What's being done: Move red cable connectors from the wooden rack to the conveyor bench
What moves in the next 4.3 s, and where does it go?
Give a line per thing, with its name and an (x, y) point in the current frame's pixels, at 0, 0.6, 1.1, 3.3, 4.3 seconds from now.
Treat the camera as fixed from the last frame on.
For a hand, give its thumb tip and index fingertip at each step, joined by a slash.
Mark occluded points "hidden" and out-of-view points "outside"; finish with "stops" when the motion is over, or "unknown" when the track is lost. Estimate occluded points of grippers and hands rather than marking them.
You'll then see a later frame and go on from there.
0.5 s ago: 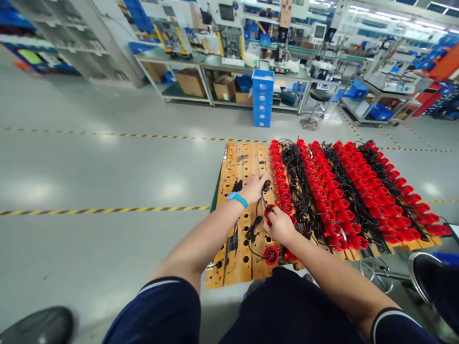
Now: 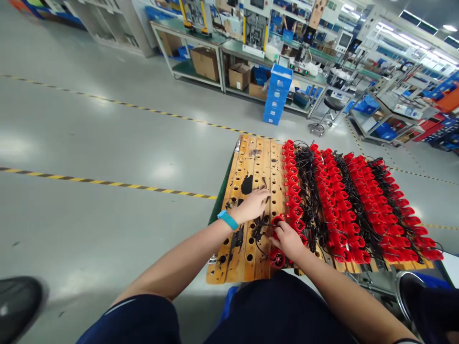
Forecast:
red connector with black cable: (278, 225) (279, 231) (274, 236) hidden hidden
left hand: (265, 203)/(273, 197) (277, 223)/(280, 226) (279, 223)/(279, 225) outside outside
right hand: (270, 237)/(274, 233) (276, 245)/(276, 241) (277, 246)/(277, 247) outside outside

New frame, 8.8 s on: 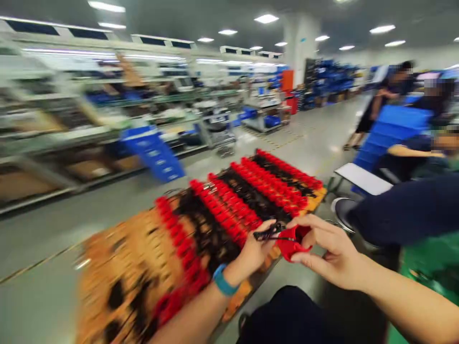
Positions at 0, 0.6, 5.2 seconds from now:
red connector with black cable: (293, 242) (149, 290) hidden
left hand: (279, 239)/(280, 225) (113, 272)/(125, 266) unknown
right hand: (294, 260)/(304, 258) (149, 296)/(147, 295) (372, 278)/(367, 268)

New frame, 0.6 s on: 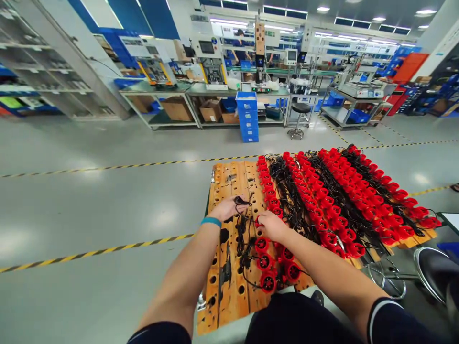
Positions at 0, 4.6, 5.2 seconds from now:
red connector with black cable: hidden outside (271, 188)
right hand: (259, 229)/(261, 228) outside (268, 210)/(274, 193)

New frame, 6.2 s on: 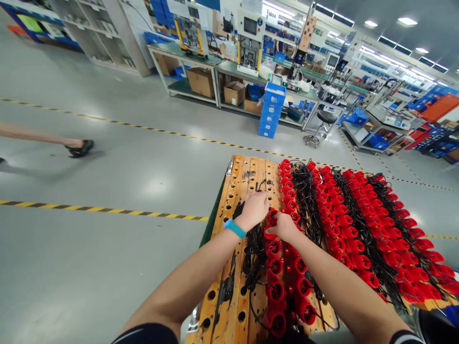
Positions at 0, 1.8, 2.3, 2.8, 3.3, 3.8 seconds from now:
right hand: (267, 233)/(275, 223) outside unknown

